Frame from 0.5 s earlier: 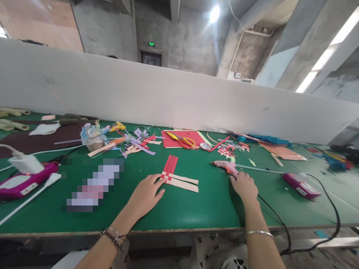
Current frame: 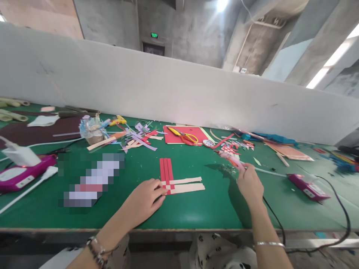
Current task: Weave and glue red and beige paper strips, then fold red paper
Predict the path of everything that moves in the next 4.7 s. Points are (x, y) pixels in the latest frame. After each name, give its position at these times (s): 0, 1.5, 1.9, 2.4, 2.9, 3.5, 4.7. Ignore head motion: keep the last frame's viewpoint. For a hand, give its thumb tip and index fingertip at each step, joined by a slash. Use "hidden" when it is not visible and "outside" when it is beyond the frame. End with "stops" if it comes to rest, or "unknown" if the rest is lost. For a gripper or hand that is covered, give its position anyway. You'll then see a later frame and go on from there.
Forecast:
pink hot glue gun: (234, 160) (226, 160) (227, 159) (224, 158) (224, 159) (224, 159) (225, 162)
woven red and beige paper strips: (173, 183) (174, 186) (169, 189) (169, 190) (166, 191) (166, 191) (168, 187)
smartphone: (92, 182) (92, 182) (92, 182) (92, 182) (101, 176) (109, 171) (111, 171)
left hand: (164, 195)/(168, 195) (172, 190)/(172, 194) (168, 198)/(169, 201) (170, 196)/(170, 193) (110, 178)/(101, 166) (135, 163)/(126, 151) (182, 196)/(181, 199)
right hand: (242, 168)/(242, 166) (235, 168)/(232, 164) (235, 167)/(231, 163) (232, 167)/(229, 164) (232, 168)/(229, 164) (233, 168)/(229, 163) (235, 171)/(231, 167)

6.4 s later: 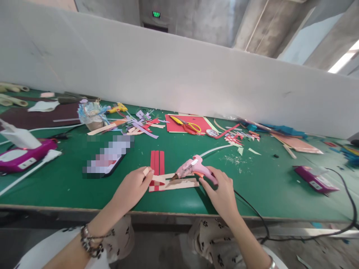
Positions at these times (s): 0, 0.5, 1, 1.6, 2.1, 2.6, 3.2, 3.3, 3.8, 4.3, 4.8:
pink hot glue gun: (195, 167) (192, 166) (190, 162) (186, 161) (188, 161) (193, 162) (197, 161) stops
left hand: (152, 171)/(148, 183) (151, 170)/(145, 182) (152, 171)/(147, 183) (153, 171)/(147, 183) (153, 170)/(150, 183) (154, 171)/(151, 182) (154, 165)/(152, 173) (145, 156)/(147, 162) (144, 154)/(146, 151) (176, 185)/(166, 180) (174, 183)/(167, 183)
right hand: (202, 178)/(204, 170) (202, 176)/(201, 169) (201, 173)/(202, 166) (193, 174)/(198, 162) (199, 172)/(198, 163) (205, 170)/(204, 162) (208, 170)/(206, 162) stops

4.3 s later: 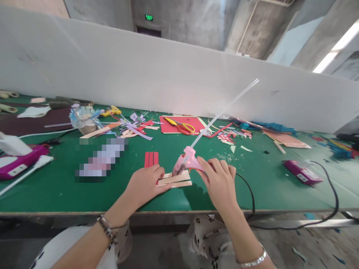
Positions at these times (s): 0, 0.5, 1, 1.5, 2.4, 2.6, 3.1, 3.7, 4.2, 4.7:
pink hot glue gun: (188, 159) (189, 159) (189, 159) (195, 158) (202, 159) (199, 159) (191, 161) (203, 160) (201, 159) (205, 159)
left hand: (169, 185)/(160, 180) (168, 182)/(161, 183) (161, 177)/(160, 182) stops
right hand: (199, 168)/(199, 160) (199, 168)/(199, 160) (198, 171)/(200, 159) (206, 169)/(205, 160) (214, 170)/(212, 161) (207, 172)/(209, 159) (204, 171)/(201, 161) (217, 169)/(214, 160) (214, 170)/(211, 160) (219, 169)/(215, 160)

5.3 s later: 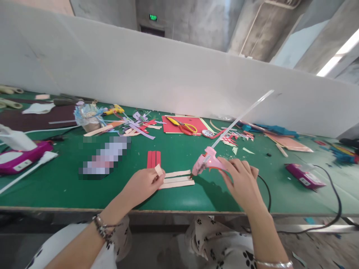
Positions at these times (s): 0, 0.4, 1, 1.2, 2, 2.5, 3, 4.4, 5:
pink hot glue gun: (209, 160) (195, 160) (211, 158) (226, 154) (233, 165) stops
left hand: (164, 174)/(160, 184) (164, 174)/(158, 186) (164, 174)/(161, 184) (164, 175)/(159, 186) (162, 180)/(161, 184) (159, 188)/(161, 191) (159, 194)/(162, 187) stops
right hand: (221, 170)/(219, 161) (209, 170)/(205, 161) (224, 169)/(221, 159) (233, 166)/(236, 155) (159, 176)/(166, 160) (185, 173)/(180, 169) (191, 175)/(184, 173) (193, 176)/(185, 174) (170, 191)/(165, 183)

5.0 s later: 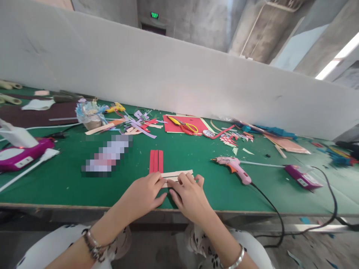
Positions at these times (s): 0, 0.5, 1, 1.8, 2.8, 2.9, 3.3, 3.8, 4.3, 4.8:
left hand: (163, 192)/(164, 185) (163, 192)/(163, 185) (163, 192)/(163, 186) (163, 192)/(163, 188) (122, 145)/(125, 136) (138, 153)/(141, 144) (172, 179)/(174, 176) (173, 181)/(172, 179) stops
right hand: (172, 190)/(167, 182) (183, 184)/(181, 183) (173, 189)/(172, 183) (187, 183)/(183, 176) (232, 162)/(228, 161) (245, 163)/(249, 163) (200, 175)/(192, 168) (194, 180)/(187, 167) (194, 175)/(189, 169) (192, 178)/(187, 175)

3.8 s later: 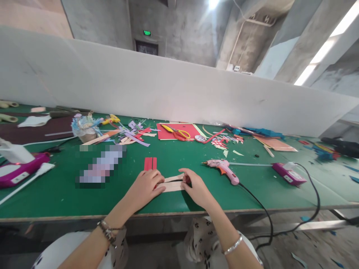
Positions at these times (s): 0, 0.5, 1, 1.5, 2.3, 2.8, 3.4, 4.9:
left hand: (165, 186)/(164, 184) (164, 185)/(162, 186) (164, 185)/(162, 185) (158, 187)/(159, 178) (149, 193)/(151, 181) (148, 192)/(150, 182) (147, 190)/(151, 182) (142, 230)/(158, 192)
right hand: (185, 184)/(178, 172) (184, 179)/(179, 174) (182, 182)/(178, 180) (178, 182)/(178, 182) (165, 194)/(167, 178) (175, 179)/(169, 182) (179, 189)/(175, 183) (187, 182)/(181, 175)

